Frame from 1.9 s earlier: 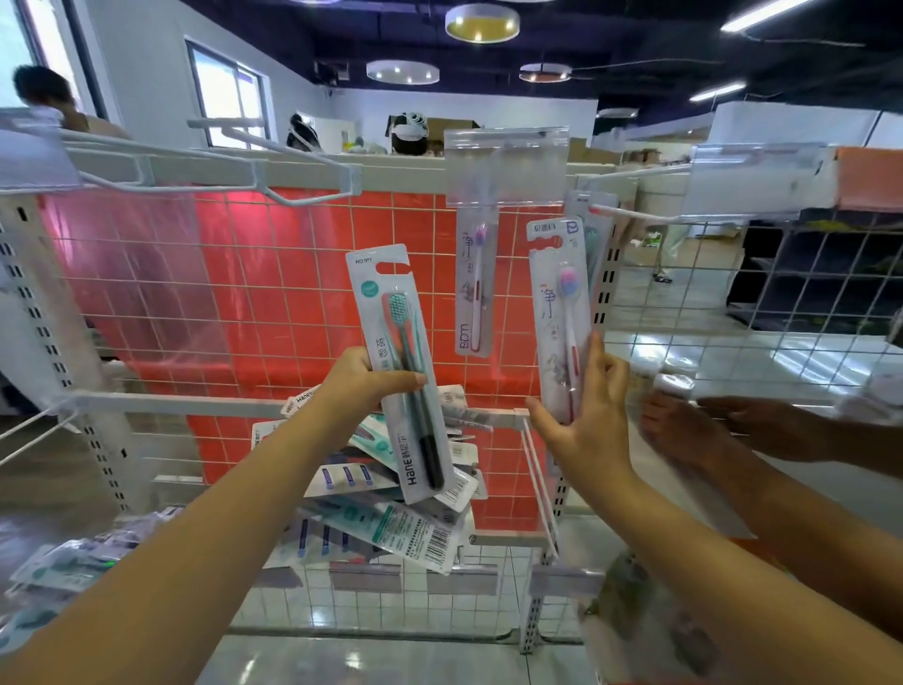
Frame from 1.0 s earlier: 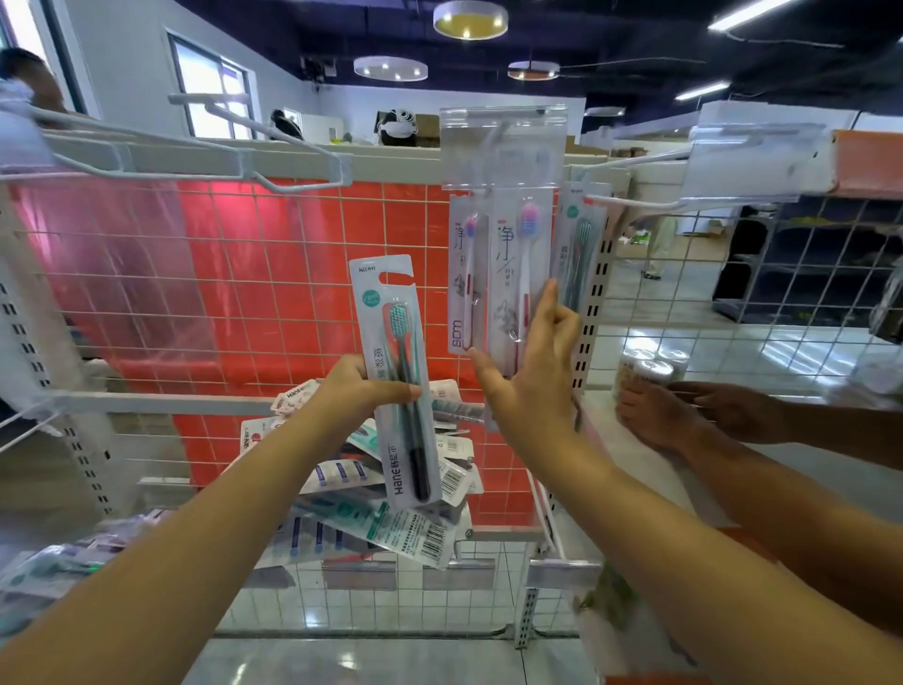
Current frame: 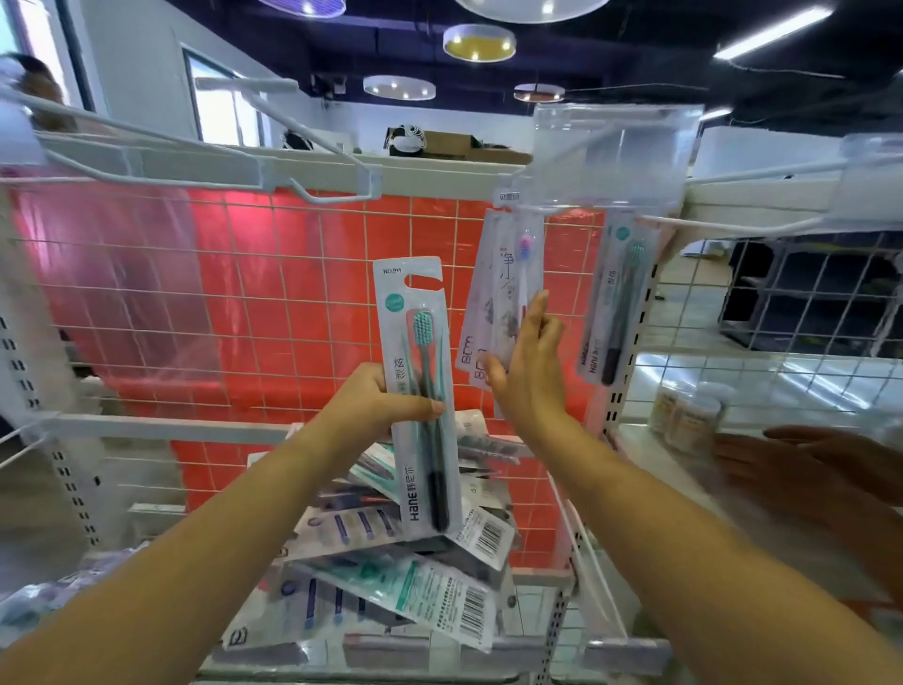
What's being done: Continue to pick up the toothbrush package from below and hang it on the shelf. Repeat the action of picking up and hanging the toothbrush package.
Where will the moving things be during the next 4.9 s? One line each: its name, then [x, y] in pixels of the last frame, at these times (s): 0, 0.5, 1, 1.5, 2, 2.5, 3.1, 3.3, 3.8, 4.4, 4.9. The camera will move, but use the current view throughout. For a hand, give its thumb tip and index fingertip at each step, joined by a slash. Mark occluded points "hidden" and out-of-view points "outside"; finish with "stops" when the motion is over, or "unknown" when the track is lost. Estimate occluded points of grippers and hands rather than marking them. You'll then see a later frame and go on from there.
Hane toothbrush pack with green bristles: [419, 395] [380, 370] [355, 380] [321, 399] [239, 354] [244, 345] [307, 315] [334, 296] [360, 280] [352, 282] [352, 282]
left hand: [451, 409]/[453, 400] [420, 388]/[426, 383] [412, 396]/[412, 386] [387, 403]/[397, 394] [294, 404]/[300, 381] [236, 418]/[232, 428] [239, 410]/[238, 422] [263, 402]/[258, 415] [274, 412]/[272, 426] [297, 462]/[296, 471] [269, 511]/[268, 517]
right hand: [483, 348]/[538, 294] [473, 336]/[534, 279] [388, 478]/[386, 386] [343, 462]/[355, 407] [275, 422]/[282, 373] [281, 414]/[293, 374] [324, 374]/[336, 349] [347, 339]/[356, 329] [364, 318]/[412, 290] [431, 470]/[421, 446] [387, 511]/[402, 446]

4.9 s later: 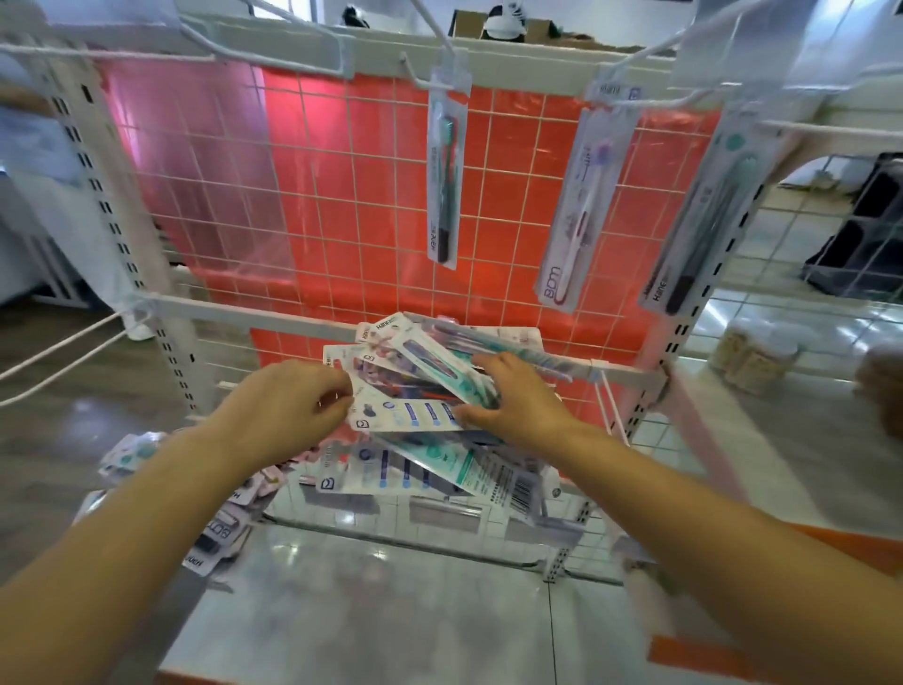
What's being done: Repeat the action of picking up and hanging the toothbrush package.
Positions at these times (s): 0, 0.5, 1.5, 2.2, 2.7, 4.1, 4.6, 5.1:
white toothbrush pack with yellow-green bristles: [409, 415] [409, 415] [396, 426] [450, 346] [491, 306] [470, 301] [446, 294] [480, 294]
Hane toothbrush pack with blue brush: [449, 367] [442, 388] [418, 407] [485, 340] [536, 332] [587, 358] [608, 328] [714, 354]
left hand: [354, 390]/[352, 395] [376, 409]/[372, 399] [333, 376]/[337, 377] [384, 377]/[401, 370] [494, 375]/[477, 325] [479, 365]/[449, 331] [466, 351]/[430, 320] [498, 352]/[450, 325]
right hand: [452, 404]/[467, 350] [459, 421]/[456, 362] [465, 438]/[450, 409] [479, 362]/[481, 368] [493, 324]/[501, 325] [547, 344]/[614, 258] [553, 343]/[632, 274] [655, 356]/[745, 302]

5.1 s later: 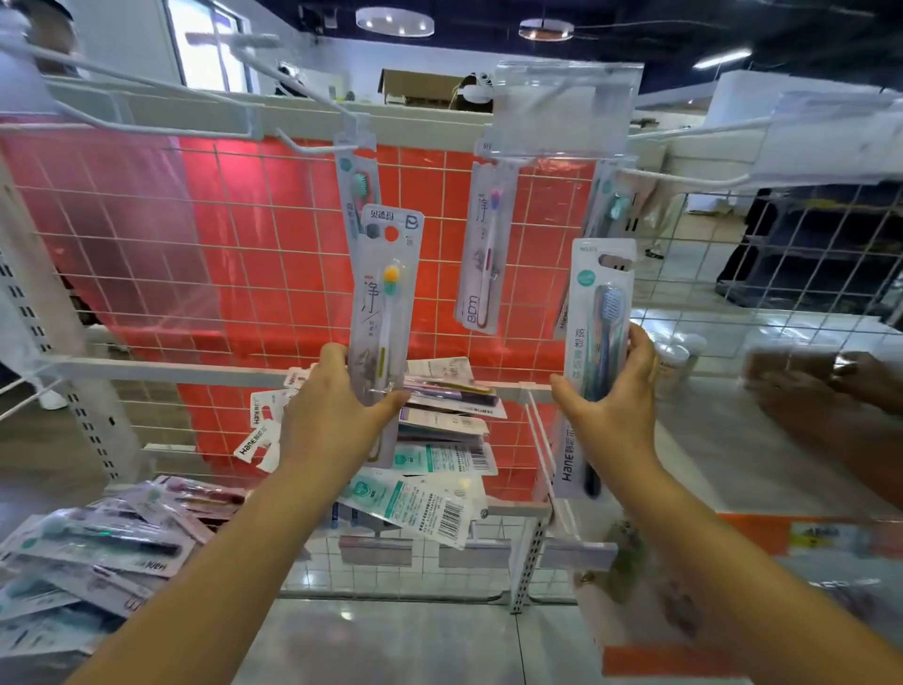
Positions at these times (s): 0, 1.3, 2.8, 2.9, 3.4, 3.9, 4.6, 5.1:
white toothbrush pack with yellow-green bristles: [382, 332] [172, 331] [56, 299] [45, 290] [10, 274] outside outside [73, 226]
Hane toothbrush pack with blue brush: [594, 367] [335, 375] [166, 259] [184, 252] [244, 225] [126, 208] stops
left hand: [410, 384]/[362, 362] [229, 378]/[176, 360] [105, 351]/[80, 324] [99, 340]/[71, 314] [65, 317]/[31, 288] [39, 328]/outside [25, 305]/outside [109, 274]/[80, 256]
right hand: [552, 373]/[619, 320] [322, 384]/[382, 315] [160, 267]/[222, 200] [171, 252]/[237, 194] [228, 222]/[291, 188] [121, 329]/[165, 251] [140, 375]/[128, 287] [121, 356]/[141, 287]

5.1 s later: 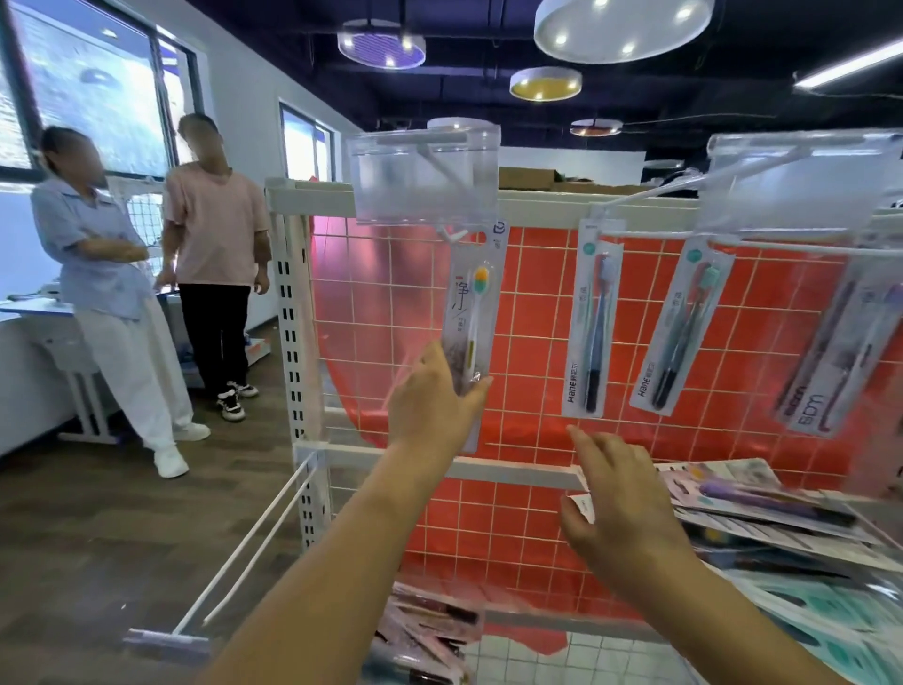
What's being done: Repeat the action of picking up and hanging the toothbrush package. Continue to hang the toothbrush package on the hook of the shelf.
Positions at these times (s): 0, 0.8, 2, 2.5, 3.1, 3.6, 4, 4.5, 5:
white toothbrush pack with yellow-green bristles: [473, 325] [482, 295] [478, 288] [478, 290] [471, 285] [474, 308] stops
left hand: [488, 372]/[449, 352] [499, 333]/[478, 319] [510, 351]/[439, 299] [492, 350]/[463, 324] [489, 352]/[458, 337] [505, 408]/[467, 387] [588, 440]/[556, 376] [716, 505]/[679, 435] [712, 512]/[689, 447]
right hand: [550, 469]/[566, 391] [587, 508]/[587, 436] [570, 442]/[565, 384] [599, 489]/[592, 428] [590, 456]/[584, 395] [585, 450]/[577, 392] [616, 473]/[603, 421] [805, 535]/[770, 473] [844, 565]/[804, 497]

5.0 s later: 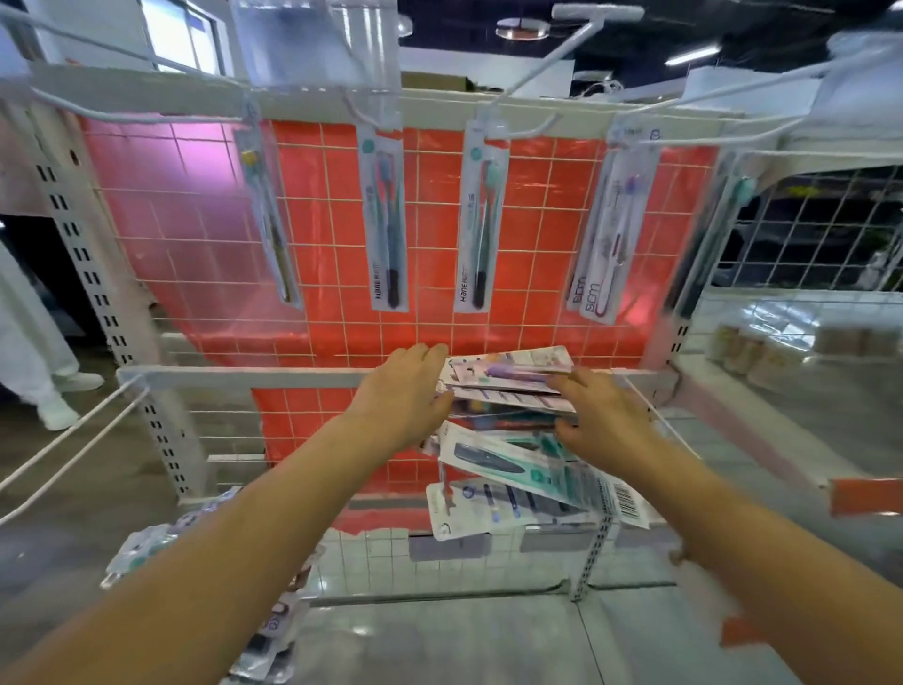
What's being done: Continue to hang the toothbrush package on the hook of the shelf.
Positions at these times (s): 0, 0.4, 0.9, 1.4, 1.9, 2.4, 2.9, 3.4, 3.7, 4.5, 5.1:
white toothbrush pack with yellow-green bristles: [515, 359] [515, 359] [515, 359] [515, 359] [515, 359] [513, 391] [478, 385] [479, 307] [464, 314] [398, 357] [371, 332]
Hane toothbrush pack with purple brush: [519, 374] [519, 374] [519, 374] [519, 374] [543, 381] [523, 395] [490, 393] [465, 372] [473, 357] [467, 370] [440, 344]
left hand: [454, 383]/[448, 332] [464, 378]/[456, 333] [460, 375]/[453, 337] [456, 378]/[449, 371] [456, 378]/[444, 387] [430, 376]/[425, 375] [410, 386]/[412, 378] [481, 400]/[475, 349] [481, 402]/[464, 339] [425, 415]/[407, 370] [394, 412]/[380, 362]
right hand: [554, 413]/[543, 366] [522, 422]/[516, 363] [514, 414]/[498, 370] [525, 418]/[504, 392] [518, 426]/[496, 362] [536, 426]/[503, 368] [520, 374]/[480, 317] [444, 320]/[447, 282] [430, 325]/[458, 287] [458, 354]/[439, 350] [392, 397]/[459, 317]

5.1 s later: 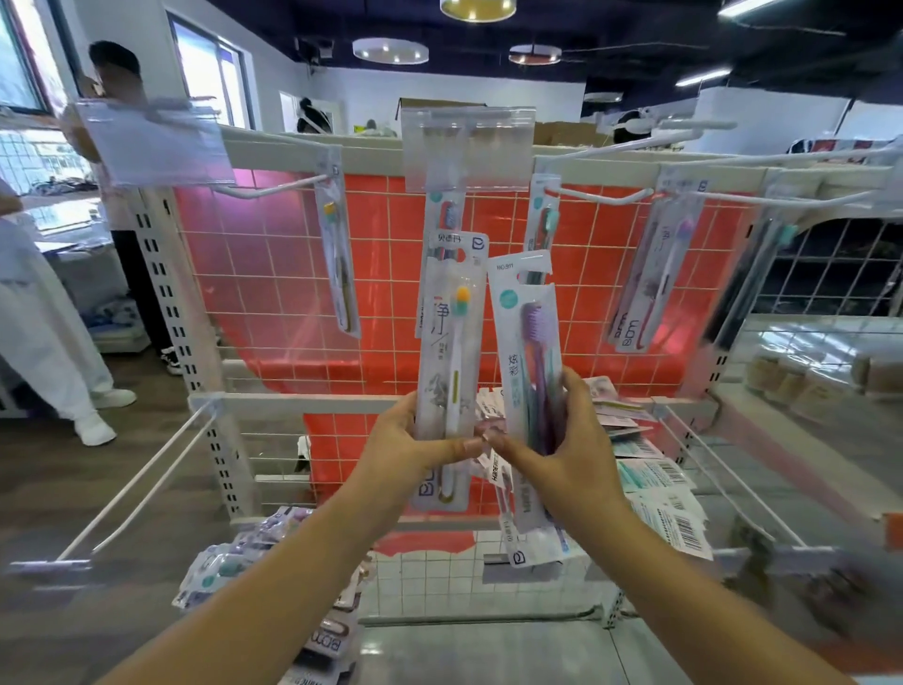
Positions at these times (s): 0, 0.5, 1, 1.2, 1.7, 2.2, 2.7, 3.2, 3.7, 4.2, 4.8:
white toothbrush pack with yellow-green bristles: [449, 370] [399, 380] [318, 313] [306, 308] [289, 296] [331, 259] [339, 264] stops
Hane toothbrush pack with purple brush: [531, 388] [516, 416] [450, 400] [448, 406] [458, 387] [478, 370] [501, 384] [586, 400] [635, 422] [649, 422] [650, 412]
left hand: [486, 449]/[467, 401] [426, 448]/[422, 414] [347, 390]/[343, 357] [332, 389]/[331, 354] [303, 350]/[317, 336] [332, 282]/[335, 314] [348, 415]/[347, 427] [457, 406]/[444, 419] [504, 409]/[487, 422] [536, 402]/[516, 412] [505, 397]/[488, 406]
right hand: [482, 434]/[537, 359] [474, 442]/[520, 393] [415, 437]/[458, 377] [409, 442]/[453, 377] [421, 423]/[463, 357] [436, 405]/[480, 346] [459, 419]/[505, 359] [550, 431]/[602, 377] [595, 448]/[641, 392] [612, 450]/[651, 397] [617, 445]/[654, 380]

